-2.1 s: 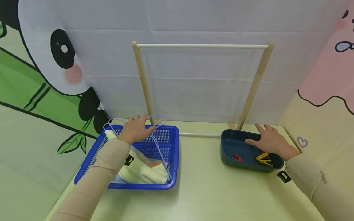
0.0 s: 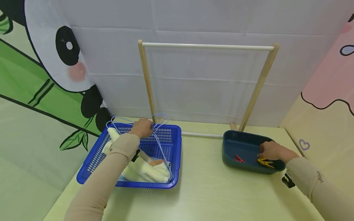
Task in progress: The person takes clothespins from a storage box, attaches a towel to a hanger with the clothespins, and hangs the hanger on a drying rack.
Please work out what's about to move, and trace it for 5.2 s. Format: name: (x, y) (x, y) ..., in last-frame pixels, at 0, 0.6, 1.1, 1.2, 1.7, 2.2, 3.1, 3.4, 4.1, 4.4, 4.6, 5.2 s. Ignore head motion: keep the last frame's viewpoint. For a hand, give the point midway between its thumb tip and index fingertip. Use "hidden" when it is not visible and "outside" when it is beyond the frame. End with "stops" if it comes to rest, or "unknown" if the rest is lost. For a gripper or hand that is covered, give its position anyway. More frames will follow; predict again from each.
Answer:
light blue wire hanger: (153, 132) (153, 131) (150, 130) (150, 129) (148, 127) (147, 125) (145, 120) (143, 117) (140, 111) (139, 107) (138, 105) (139, 103)
pale yellow towel: (142, 169) (142, 168) (141, 167) (141, 167) (141, 166) (141, 165) (142, 162) (143, 161) (143, 157) (143, 153) (142, 150) (144, 147)
left hand: (148, 128) (147, 127) (144, 126) (144, 125) (143, 123) (142, 121) (139, 115) (138, 113) (136, 107) (134, 103) (133, 100) (134, 98)
right hand: (253, 155) (246, 161) (241, 162) (240, 162) (236, 161) (233, 161) (238, 161) stops

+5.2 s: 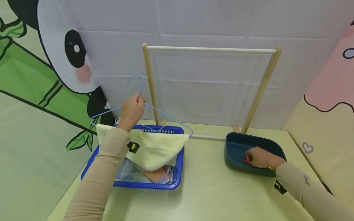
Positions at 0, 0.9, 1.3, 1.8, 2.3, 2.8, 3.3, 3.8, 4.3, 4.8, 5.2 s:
light blue wire hanger: (143, 104) (147, 99) (150, 98) (153, 91) (159, 89) (167, 96) (170, 99) (170, 101) (171, 104) (172, 108) (172, 109)
pale yellow towel: (148, 147) (151, 139) (153, 138) (156, 133) (161, 131) (167, 136) (169, 138) (170, 140) (171, 141) stops
red clothespin: (246, 161) (247, 154) (247, 152) (245, 147) (240, 141) (238, 136) (238, 131) (235, 132) (230, 132) (226, 131) (224, 131)
left hand: (139, 99) (141, 96) (141, 96) (145, 90) (153, 87) (161, 92) (165, 96) (166, 98) (166, 102) (167, 105) (167, 106)
right hand: (242, 163) (240, 154) (239, 152) (236, 147) (232, 140) (230, 135) (230, 130) (229, 130) (225, 131) (222, 132) (219, 133)

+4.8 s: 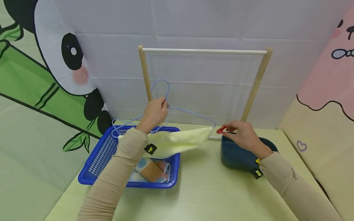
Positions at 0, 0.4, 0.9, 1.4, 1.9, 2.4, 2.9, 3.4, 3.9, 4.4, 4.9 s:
red clothespin: (221, 130) (219, 131) (214, 131) (212, 132) (211, 132) (210, 131) (209, 129) (208, 128) (207, 128) stops
left hand: (163, 105) (163, 106) (164, 108) (164, 109) (164, 107) (165, 107) (164, 107) (162, 107) (162, 109) (163, 111) (163, 112)
right hand: (218, 131) (215, 132) (211, 133) (208, 132) (207, 132) (204, 132) (203, 129) (206, 128) (211, 132) (219, 137) (226, 140)

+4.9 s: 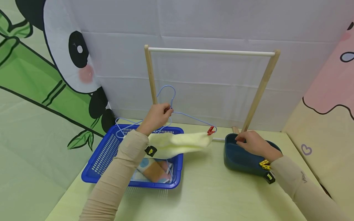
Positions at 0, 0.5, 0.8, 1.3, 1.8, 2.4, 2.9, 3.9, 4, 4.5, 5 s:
right hand: (230, 142) (238, 147) (244, 151) (251, 158) (256, 166) (255, 167) (254, 164) (256, 171) (255, 171) (256, 171) (255, 168)

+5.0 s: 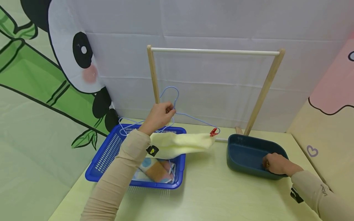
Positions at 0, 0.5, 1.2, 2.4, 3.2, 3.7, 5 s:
light blue wire hanger: (175, 114) (174, 112) (173, 107) (175, 97) (177, 91) (180, 92) (182, 99)
pale yellow towel: (173, 144) (171, 144) (170, 142) (172, 137) (179, 133) (184, 134) (191, 139)
red clothespin: (213, 132) (213, 132) (213, 126) (219, 118) (230, 104) (236, 101) (234, 98)
yellow clothespin: (265, 165) (266, 167) (265, 165) (261, 165) (259, 164) (257, 163) (255, 159)
left hand: (170, 112) (169, 111) (168, 106) (171, 96) (173, 91) (175, 91) (177, 100)
right hand: (259, 167) (260, 168) (259, 163) (255, 165) (256, 164) (253, 164) (251, 160)

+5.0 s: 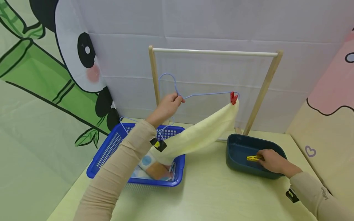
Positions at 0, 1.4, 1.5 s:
light blue wire hanger: (183, 99) (193, 99) (194, 99)
pale yellow towel: (191, 138) (200, 131) (201, 130)
yellow clothespin: (254, 158) (243, 140) (242, 139)
left hand: (178, 99) (189, 99) (191, 99)
right hand: (250, 159) (241, 140) (239, 139)

